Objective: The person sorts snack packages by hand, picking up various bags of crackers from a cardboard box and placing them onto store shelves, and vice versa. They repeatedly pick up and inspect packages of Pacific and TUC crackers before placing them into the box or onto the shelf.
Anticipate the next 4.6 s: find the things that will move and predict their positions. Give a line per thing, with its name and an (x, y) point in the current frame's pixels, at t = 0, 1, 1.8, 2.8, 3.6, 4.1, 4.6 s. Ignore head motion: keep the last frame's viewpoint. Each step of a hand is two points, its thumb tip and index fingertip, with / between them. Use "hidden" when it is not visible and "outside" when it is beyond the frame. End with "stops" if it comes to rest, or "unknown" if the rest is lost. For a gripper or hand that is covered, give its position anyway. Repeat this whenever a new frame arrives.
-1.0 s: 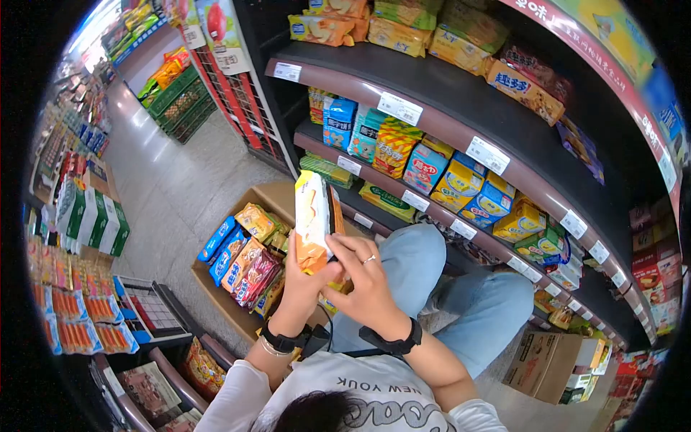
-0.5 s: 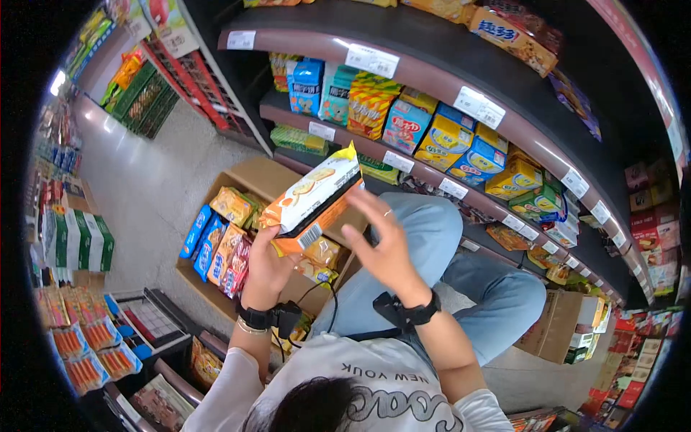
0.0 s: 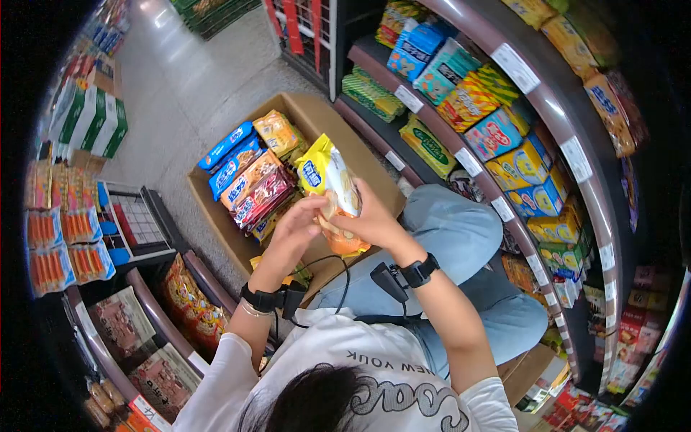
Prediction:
yellow and orange TUC cracker pack: (333, 194) (324, 226) (330, 221) stops
yellow and orange TUC cracker pack: outside outside outside outside outside outside (451, 67)
left hand: (321, 230)/(323, 204) (317, 225)/(319, 226) (318, 212)/(320, 214) outside outside outside (387, 35)/(377, 19)
right hand: (331, 218)/(342, 181) (328, 228)/(326, 222) (330, 197)/(331, 192) outside outside outside (518, 96)/(537, 84)

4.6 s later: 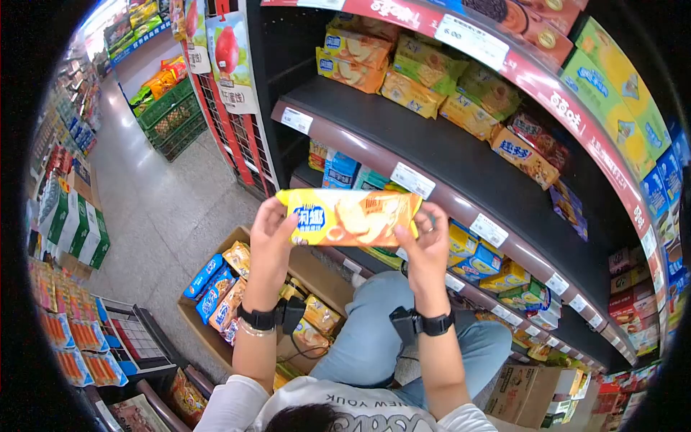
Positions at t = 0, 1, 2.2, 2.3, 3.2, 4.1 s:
yellow and orange TUC cracker pack: (349, 217) (387, 268) (317, 292) (302, 295) (295, 329) (304, 329)
left hand: (295, 215)/(288, 197) (395, 307)/(373, 261) (276, 287)/(286, 278) (269, 291)/(277, 283) (289, 325)/(291, 322) (305, 335)/(309, 333)
right hand: (398, 227)/(419, 203) (388, 298)/(412, 270) (344, 311)/(351, 282) (327, 317)/(331, 292) (293, 327)/(298, 326) (301, 342)/(302, 336)

